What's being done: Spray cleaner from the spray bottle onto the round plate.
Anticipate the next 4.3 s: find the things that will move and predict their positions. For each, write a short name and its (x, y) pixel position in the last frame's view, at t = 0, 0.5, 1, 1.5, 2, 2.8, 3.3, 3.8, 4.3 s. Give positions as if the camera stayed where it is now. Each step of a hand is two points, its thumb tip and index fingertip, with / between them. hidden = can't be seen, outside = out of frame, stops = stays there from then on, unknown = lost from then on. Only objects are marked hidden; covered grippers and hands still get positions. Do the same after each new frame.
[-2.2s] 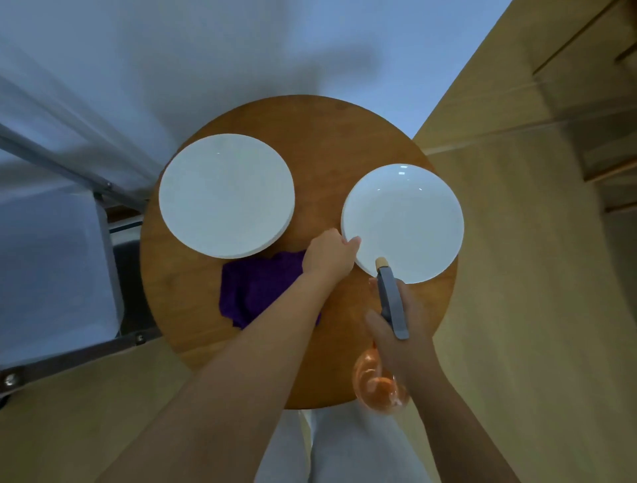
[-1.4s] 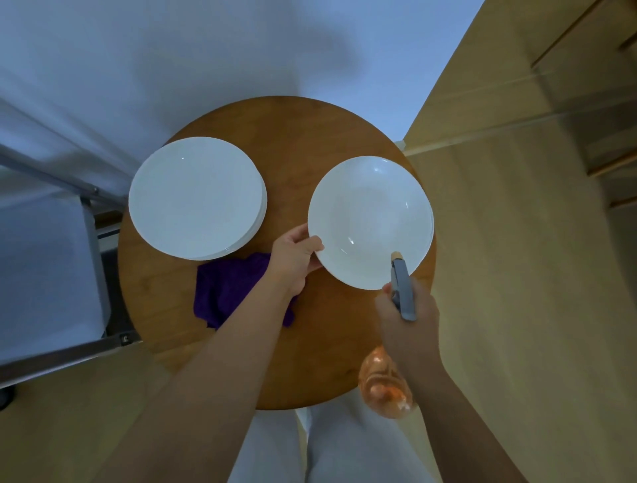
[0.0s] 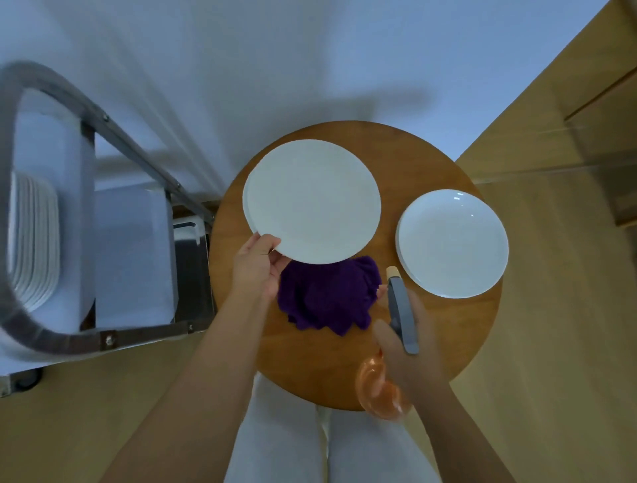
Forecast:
orange spray bottle: (390, 351) (338, 339) (343, 326) (397, 324) (472, 328) (496, 345) (460, 370) (398, 347) (358, 349)
round white plate: (314, 201) (299, 202) (305, 201) (292, 197) stops
round white plate: (453, 243) (453, 243) (453, 243) (453, 243) (453, 243) (449, 240) (425, 236) (329, 215) (284, 202)
left hand: (282, 240)/(277, 225) (260, 229)/(261, 217) (259, 222)/(242, 206) (361, 240)/(356, 242) (409, 246)/(395, 251) (402, 252)/(399, 235) (375, 261)/(377, 244) (292, 251)/(288, 235) (254, 228)/(248, 217)
right hand: (371, 315)/(376, 293) (318, 298)/(329, 289) (320, 286)/(332, 281) (376, 287)/(379, 272) (442, 296)/(460, 278) (477, 301)/(482, 302) (423, 328)/(430, 323) (377, 314)/(385, 306) (341, 318)/(345, 309)

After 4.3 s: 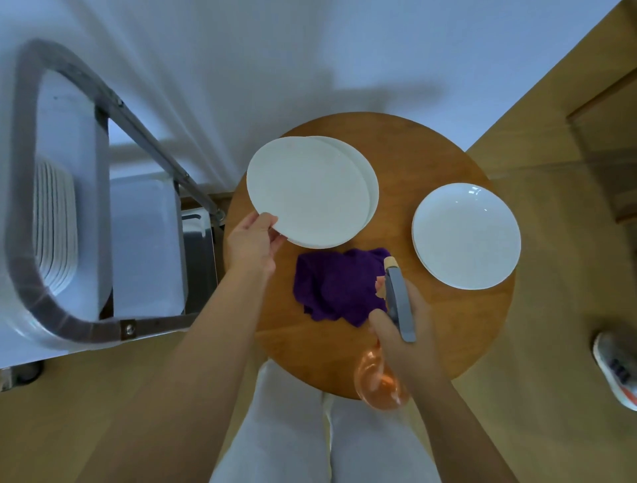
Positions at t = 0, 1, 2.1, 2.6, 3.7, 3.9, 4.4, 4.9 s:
orange spray bottle: (389, 339) (454, 329) (508, 328) (500, 340) (408, 326) (385, 313) (380, 304) (431, 308)
round white plate: (309, 191) (366, 182) (366, 182) (366, 182) (366, 182) (366, 182) hidden hidden
round white plate: (467, 236) (467, 236) (463, 237) (444, 240) (327, 193) (312, 187) (316, 188) (326, 180)
left hand: (274, 218)/(267, 207) (398, 253)/(397, 268) (425, 244)/(434, 248) (412, 268)/(414, 248) (295, 235)/(293, 217) (280, 225)/(277, 204) (273, 211)/(269, 207) (332, 247)/(332, 246)
right hand: (369, 308)/(376, 298) (436, 293)/(445, 284) (484, 292)/(495, 286) (473, 298)/(489, 297) (385, 290)/(398, 284) (368, 278)/(375, 265) (362, 270)/(368, 254) (410, 275)/(420, 268)

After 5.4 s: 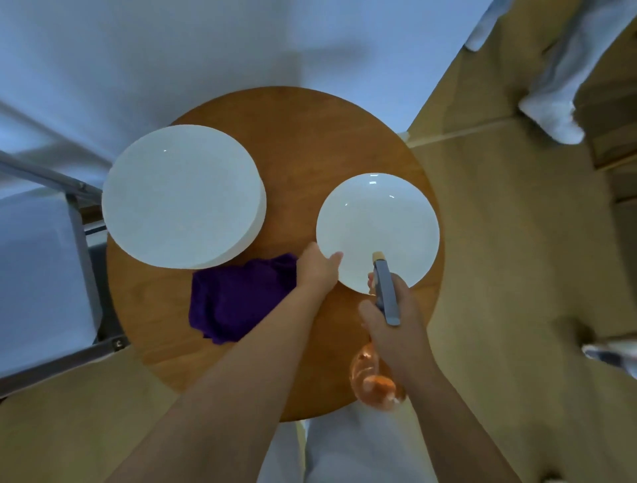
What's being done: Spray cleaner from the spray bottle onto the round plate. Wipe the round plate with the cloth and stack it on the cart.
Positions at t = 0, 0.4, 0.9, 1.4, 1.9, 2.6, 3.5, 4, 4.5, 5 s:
orange spray bottle: (381, 337) (392, 333) (366, 358) (380, 409) (364, 312) (337, 235) stops
purple cloth: (239, 297) (239, 297) (239, 297) (239, 297) (239, 297) (239, 297) (269, 274) (193, 296) (95, 325) (101, 305)
round white plate: (378, 233) (375, 234) (363, 253) (324, 265) (260, 278) (195, 279) (86, 290) (68, 281) (61, 341) (30, 343)
left hand: (335, 250)/(325, 248) (325, 245)/(325, 239) (300, 255)/(308, 257) (252, 275)/(261, 272) (180, 300)/(190, 297) (121, 321)/(125, 310) (45, 369)/(37, 329) (11, 356)/(15, 320) outside outside
right hand: (360, 293)/(364, 283) (370, 287)/(376, 276) (330, 313)/(336, 306) (356, 355)/(363, 369) (347, 284)/(357, 278) (318, 211)/(354, 191) (240, 300)/(242, 265) (198, 293)/(204, 268) (32, 345)/(104, 259) outside/(31, 154)

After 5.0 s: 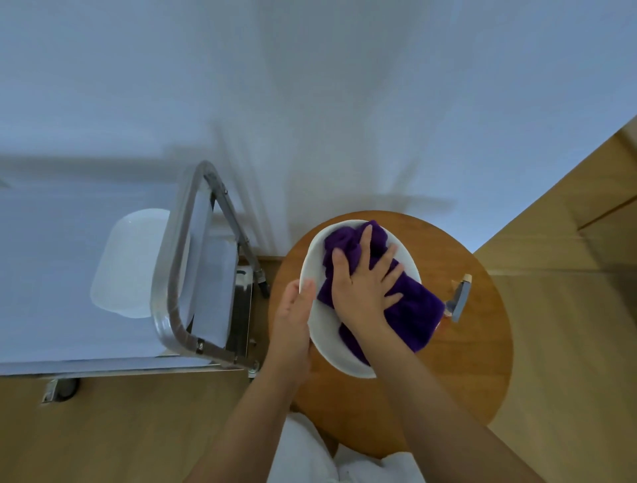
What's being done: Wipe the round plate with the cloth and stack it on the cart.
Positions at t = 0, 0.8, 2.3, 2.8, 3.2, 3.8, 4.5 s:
purple cloth: (383, 292) (366, 321) (356, 312) (377, 333) (362, 330) (403, 290) (369, 348)
round white plate: (358, 298) (326, 293) (342, 260) (331, 303) (352, 278) (371, 313) (336, 289)
left hand: (318, 276)/(322, 275) (270, 240)/(291, 245) (287, 244)/(293, 241) (293, 242)/(301, 247) (291, 258)/(297, 256) (306, 252)/(335, 257) (278, 226)/(297, 241)
right hand: (340, 248)/(372, 227) (354, 366)/(325, 312) (333, 339)/(329, 286) (382, 370)/(350, 317) (340, 360)/(328, 305) (352, 249)/(380, 216) (343, 385)/(335, 317)

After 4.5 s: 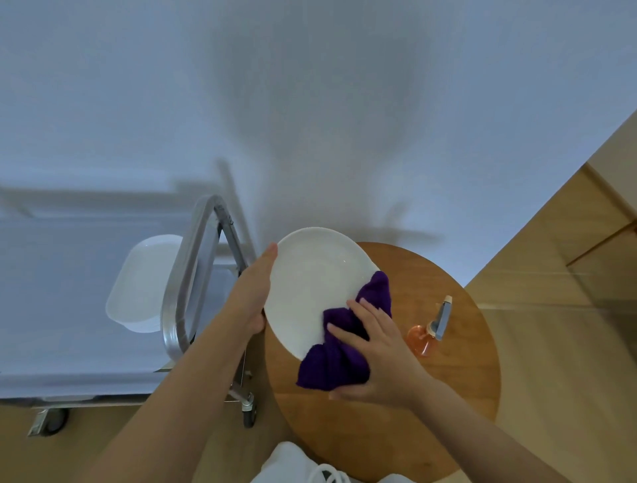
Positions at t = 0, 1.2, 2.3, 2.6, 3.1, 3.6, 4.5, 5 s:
purple cloth: (346, 337) (416, 310) (393, 274) (387, 294) (400, 292) (369, 306) (408, 340) (410, 299)
round white plate: (323, 297) (344, 302) (336, 280) (336, 261) (344, 295) (329, 265) (347, 290) (326, 294)
left hand: (275, 242)/(292, 257) (323, 306)/(330, 283) (324, 275)/(331, 254) (333, 257)/(335, 243) (309, 244)/(330, 241) (330, 239)/(336, 236) (366, 343)/(358, 272) (268, 269)/(285, 268)
right hand: (328, 382)/(322, 322) (423, 263)/(406, 272) (392, 235)/(378, 235) (383, 255)/(380, 248) (384, 267)/(381, 260) (372, 269)/(373, 263) (395, 286)/(384, 281) (398, 266)/(404, 283)

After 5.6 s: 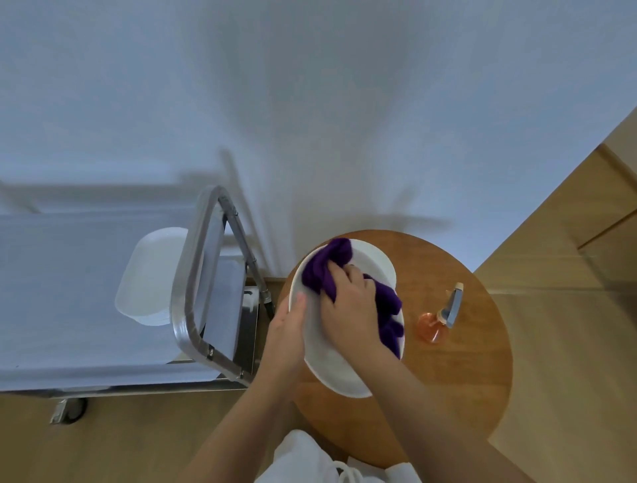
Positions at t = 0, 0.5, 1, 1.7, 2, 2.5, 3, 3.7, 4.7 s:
purple cloth: (356, 294) (350, 338) (367, 352) (371, 362) (374, 357) (370, 351) (387, 334) (408, 320) (378, 312)
round white plate: (372, 262) (372, 262) (372, 262) (372, 262) (372, 262) (372, 262) (348, 261) (378, 300) (362, 279)
round white plate: (344, 321) (322, 324) (330, 377) (343, 380) stops
left hand: (299, 287)/(309, 284) (270, 299)/(289, 301) (295, 351)/(306, 352) (304, 367)/(301, 387) (311, 316)/(312, 328) (324, 287)/(304, 275) (317, 281)/(317, 271) (346, 287)/(351, 283) (325, 246)/(328, 247)
right hand: (325, 283)/(325, 257) (337, 357)/(321, 343) (377, 361)/(369, 342) (378, 377)/(375, 354) (381, 370)/(378, 349) (375, 366)/(375, 342) (393, 334)/(389, 324) (380, 279)/(415, 277) (363, 356)/(350, 314)

